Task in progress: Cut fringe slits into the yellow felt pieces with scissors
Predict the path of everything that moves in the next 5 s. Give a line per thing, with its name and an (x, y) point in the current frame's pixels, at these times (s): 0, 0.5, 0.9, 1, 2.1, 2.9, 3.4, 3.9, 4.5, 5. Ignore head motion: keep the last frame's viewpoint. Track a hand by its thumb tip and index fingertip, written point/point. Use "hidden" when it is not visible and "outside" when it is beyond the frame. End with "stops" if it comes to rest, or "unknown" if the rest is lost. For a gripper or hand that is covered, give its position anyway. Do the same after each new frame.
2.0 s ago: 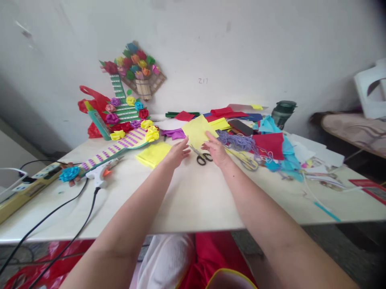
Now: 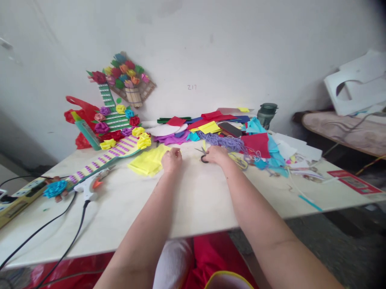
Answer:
black-handled scissors: (204, 153) (191, 150) (177, 154) (176, 155) (168, 154) (169, 154) (169, 154) (178, 151) (186, 153) (186, 153)
pale yellow cord bundle: (238, 160) (238, 160) (238, 160) (238, 160) (241, 160) (241, 161) (246, 160) (252, 160) (248, 161) (248, 161)
left hand: (179, 153)/(180, 151) (185, 145)/(188, 149) (175, 146)/(177, 148) (172, 147)/(174, 149) (164, 153)/(167, 150) (164, 153)/(166, 150) (164, 153)/(166, 151) (174, 146)/(178, 148) (186, 148)/(188, 151) (186, 147)/(188, 151)
right hand: (202, 158)/(207, 156) (191, 153)/(191, 151) (186, 154)/(181, 151) (187, 153)/(183, 150) (205, 146)/(207, 147) (187, 150)/(187, 146) (218, 145)/(219, 141) (216, 144)/(215, 146) (207, 138)/(206, 136) (211, 130)/(209, 130)

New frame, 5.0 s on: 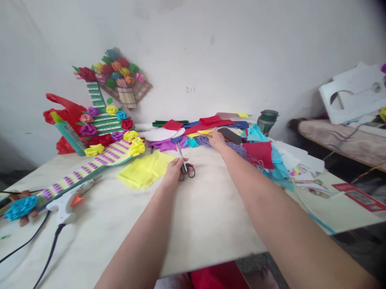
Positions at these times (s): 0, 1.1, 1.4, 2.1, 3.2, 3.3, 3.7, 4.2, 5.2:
black-handled scissors: (184, 164) (175, 168) (179, 169) (180, 171) (178, 177) (179, 177) (178, 178) (178, 180) (176, 176)
long folded yellow felt strip: (204, 132) (189, 158) (192, 154) (185, 155) (185, 156) (185, 156) (185, 157) (184, 159) (186, 156)
left hand: (184, 157)/(186, 160) (176, 156)/(175, 159) (180, 157)/(179, 161) (186, 163)/(182, 160) (185, 162)/(181, 162) (185, 162)/(181, 164) (185, 163)/(180, 164) (188, 163)/(182, 167) (179, 162)/(178, 165)
right hand: (210, 136)/(208, 136) (197, 153)/(197, 154) (198, 158)/(198, 152) (192, 161)/(190, 155) (195, 164)/(192, 158) (195, 164)/(191, 158) (196, 164)/(193, 158) (193, 162)/(191, 157) (200, 155)/(198, 153)

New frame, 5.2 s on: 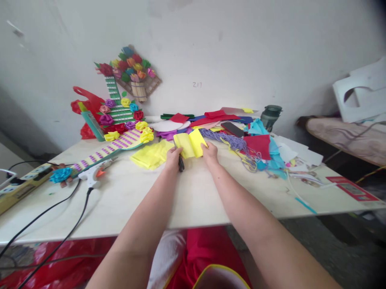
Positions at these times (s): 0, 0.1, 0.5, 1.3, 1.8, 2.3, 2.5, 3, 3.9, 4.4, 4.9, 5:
long folded yellow felt strip: (189, 144) (190, 144) (190, 145) (193, 154) (191, 153) (193, 152) stops
left hand: (183, 148)/(181, 151) (183, 147)/(182, 149) (178, 148)/(178, 150) (182, 156)/(181, 157) (181, 156)/(181, 157) (180, 156)/(180, 157) (180, 156)/(180, 157) (181, 156)/(180, 158) (180, 154)/(177, 157) (177, 155)/(176, 157) stops
right hand: (202, 144)/(201, 143) (203, 143)/(203, 140) (208, 145)/(206, 146) (204, 150)/(203, 146) (201, 157)/(200, 154) (210, 150)/(208, 147) (218, 149)/(216, 144) (204, 146)/(203, 140) unknown

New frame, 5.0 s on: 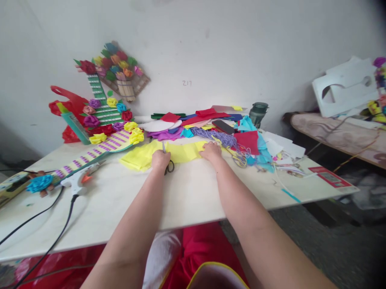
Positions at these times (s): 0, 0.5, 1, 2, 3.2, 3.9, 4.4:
black-handled scissors: (167, 160) (167, 160) (167, 161) (151, 160) (152, 163) stops
left hand: (169, 155)/(168, 157) (169, 155)/(167, 157) (169, 155)/(168, 157) (159, 153)/(158, 155) (161, 162)/(160, 159) (159, 165)/(160, 158) (160, 165)/(161, 158)
right hand: (202, 152)/(204, 148) (214, 145)/(213, 143) (196, 149)/(202, 142) unknown

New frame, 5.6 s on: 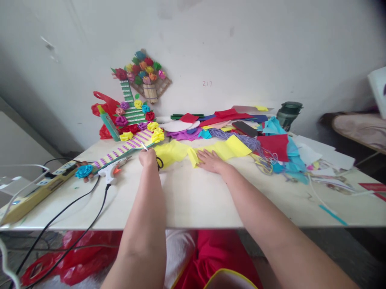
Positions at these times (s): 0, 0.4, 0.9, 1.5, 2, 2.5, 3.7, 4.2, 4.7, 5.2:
black-handled scissors: (154, 157) (159, 154) (157, 155) (157, 148) (173, 158) (178, 161) stops
yellow felt square: (170, 152) (171, 152) (172, 151) (169, 152) (162, 153) stops
left hand: (159, 152)/(155, 149) (163, 148)/(161, 147) (162, 149)/(160, 150) (160, 141)/(159, 142) (179, 150)/(179, 152) (186, 154)/(183, 158) (183, 159)/(184, 152) stops

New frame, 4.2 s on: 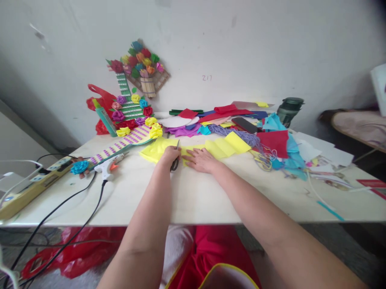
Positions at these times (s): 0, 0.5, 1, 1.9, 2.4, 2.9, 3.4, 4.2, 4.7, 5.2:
black-handled scissors: (176, 158) (176, 158) (175, 158) (179, 155) (181, 158) (179, 156) (187, 156) (188, 156) hidden hidden
left hand: (181, 156)/(182, 150) (180, 156)/(181, 150) (181, 155)/(181, 150) (184, 147)/(183, 141) (185, 149)/(185, 144) (179, 145)/(177, 140) (187, 147)/(186, 143) (189, 143)/(188, 142) unknown
right hand: (186, 163)/(182, 157) (185, 165)/(180, 159) (187, 163)/(184, 162) (187, 167)/(183, 165) (195, 156)/(193, 150) unknown

